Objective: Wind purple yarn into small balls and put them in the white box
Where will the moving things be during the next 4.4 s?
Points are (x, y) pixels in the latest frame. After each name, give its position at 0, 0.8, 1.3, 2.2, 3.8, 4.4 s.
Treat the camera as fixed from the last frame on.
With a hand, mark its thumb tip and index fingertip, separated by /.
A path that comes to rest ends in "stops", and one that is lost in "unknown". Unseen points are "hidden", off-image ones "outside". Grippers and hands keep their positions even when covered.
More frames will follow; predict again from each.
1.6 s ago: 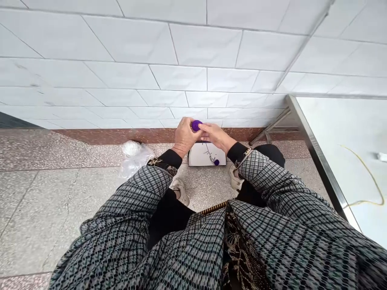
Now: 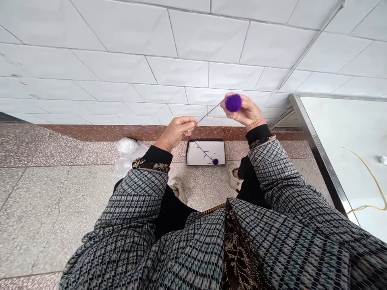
larger purple yarn ball: (233, 103) (221, 97) (235, 85) (208, 111) hidden (235, 90)
left hand: (197, 126)/(196, 127) (197, 128)/(196, 132) (194, 134)/(189, 138) (203, 139)/(200, 143) (194, 129)/(192, 132) (208, 140)/(210, 146)
right hand: (223, 96)/(227, 98) (214, 97)/(213, 98) (235, 74)/(231, 86) (202, 113)/(208, 107) unknown

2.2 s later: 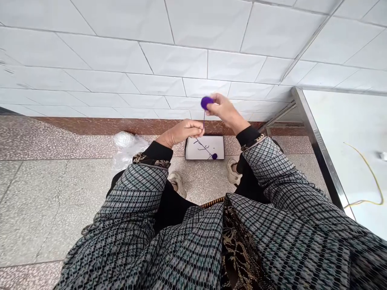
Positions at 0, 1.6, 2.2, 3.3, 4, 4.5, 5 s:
larger purple yarn ball: (207, 103) hidden (236, 81) (250, 74) (254, 94) (217, 123) (211, 106)
smaller purple yarn ball: (215, 156) (215, 156) (215, 156) (215, 156) (215, 156) (215, 156) (200, 156)
left hand: (202, 133)/(198, 138) (193, 123)/(190, 126) (207, 135)/(209, 140) (201, 130)/(200, 131) (177, 113)/(176, 115) (195, 132)/(191, 136) (203, 134)/(202, 138)

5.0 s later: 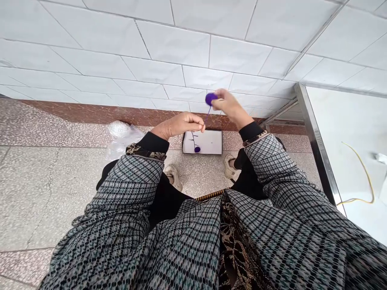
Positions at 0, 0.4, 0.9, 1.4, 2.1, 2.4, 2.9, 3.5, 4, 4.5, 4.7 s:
larger purple yarn ball: (211, 99) (225, 82) (219, 104) (260, 64) (235, 99) (235, 74) (220, 125) (256, 74) (221, 139) (207, 117) (220, 98)
smaller purple yarn ball: (197, 149) (195, 146) (185, 150) stops
left hand: (202, 128)/(200, 132) (195, 115)/(195, 118) (193, 116)/(193, 118) (196, 127)/(194, 131) (180, 107)/(177, 110) (204, 119)/(204, 125) (194, 119)/(188, 124) (195, 124)/(190, 128) (176, 102)/(169, 107) (201, 124)/(196, 129) (198, 118)/(191, 122)
right hand: (208, 101)/(212, 96) (207, 91)/(210, 90) (218, 108)/(213, 98) (262, 58)/(258, 68) (234, 98)/(224, 95) (233, 66)/(232, 78) (222, 127)/(215, 119) (256, 67)/(254, 76) (224, 140)/(219, 132) (207, 121)/(208, 112) (213, 104)/(214, 98)

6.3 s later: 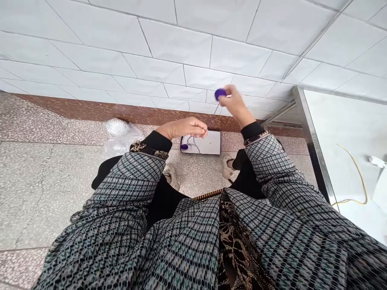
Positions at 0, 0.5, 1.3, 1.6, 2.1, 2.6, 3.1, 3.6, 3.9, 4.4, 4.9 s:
larger purple yarn ball: (220, 95) (217, 88) (245, 72) (215, 107) (208, 113) (206, 118) (215, 87) (226, 86) (247, 78) (209, 127) (205, 124)
smaller purple yarn ball: (184, 147) (184, 147) (184, 147) (184, 147) (184, 147) (184, 147) (184, 147) (191, 146) (197, 144) (197, 145) (195, 149)
left hand: (204, 134)/(199, 138) (201, 126)/(199, 131) (198, 124)/(192, 126) (200, 131)/(195, 135) (194, 112)/(193, 116) (198, 118)/(200, 122) (202, 121)/(202, 126) (197, 116)/(195, 118) (190, 115)/(186, 118) (196, 111)/(189, 118) (200, 126)/(198, 129)
right hand: (217, 100)/(221, 94) (211, 93)/(215, 90) (244, 64)/(241, 71) (215, 110)/(217, 102) (210, 120)/(207, 106) (206, 122)/(203, 115) (210, 87)/(216, 86) (227, 84)/(220, 83) (253, 75)/(236, 75) (209, 132)/(206, 125) (204, 129)/(204, 121)

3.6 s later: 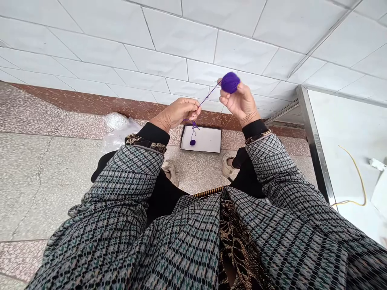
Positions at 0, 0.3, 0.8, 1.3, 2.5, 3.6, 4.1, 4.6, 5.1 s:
larger purple yarn ball: (230, 83) (251, 75) (210, 124) (206, 121) (238, 80) (208, 121) (212, 99) (231, 85) (259, 60)
smaller purple yarn ball: (192, 143) (198, 141) (198, 141) (196, 145) (200, 149) stops
left hand: (198, 112)/(196, 115) (191, 112)/(187, 114) (198, 108)/(191, 114) (201, 123)/(200, 126) (191, 124)/(195, 120) (203, 115)/(199, 118) (203, 119)/(201, 124) (209, 102)/(204, 111) (206, 105)/(202, 108)
right hand: (231, 80)/(223, 79) (259, 72)/(240, 72) (210, 129)/(207, 122) (205, 126)/(206, 118) (239, 76)/(231, 80) (209, 120)/(206, 112) (209, 104)/(212, 97) (233, 86)/(222, 81) (257, 59)/(251, 61)

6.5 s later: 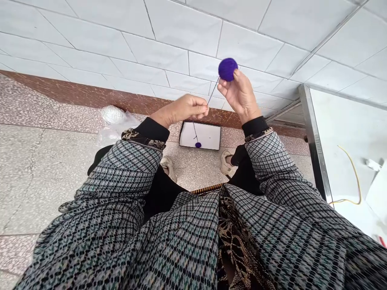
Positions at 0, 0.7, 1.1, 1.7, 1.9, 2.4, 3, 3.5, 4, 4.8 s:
larger purple yarn ball: (227, 69) (237, 91) (251, 60) (225, 76) (209, 98) (222, 73) (226, 98) (271, 60) (228, 84) (213, 85)
left hand: (208, 110)/(203, 116) (207, 93)/(205, 102) (208, 113)/(201, 119) (205, 101)/(201, 107) (207, 111)/(206, 116) (209, 113)/(204, 117) (207, 108)/(203, 111) (184, 116)/(183, 119) unknown
right hand: (219, 72)/(221, 73) (244, 91)/(225, 80) (252, 61)/(244, 61) (221, 75)/(217, 78) (204, 101)/(207, 95) (214, 72)/(216, 76) (225, 95)/(212, 96) (275, 66)/(259, 58) (230, 85)/(219, 82) (210, 90)/(213, 83)

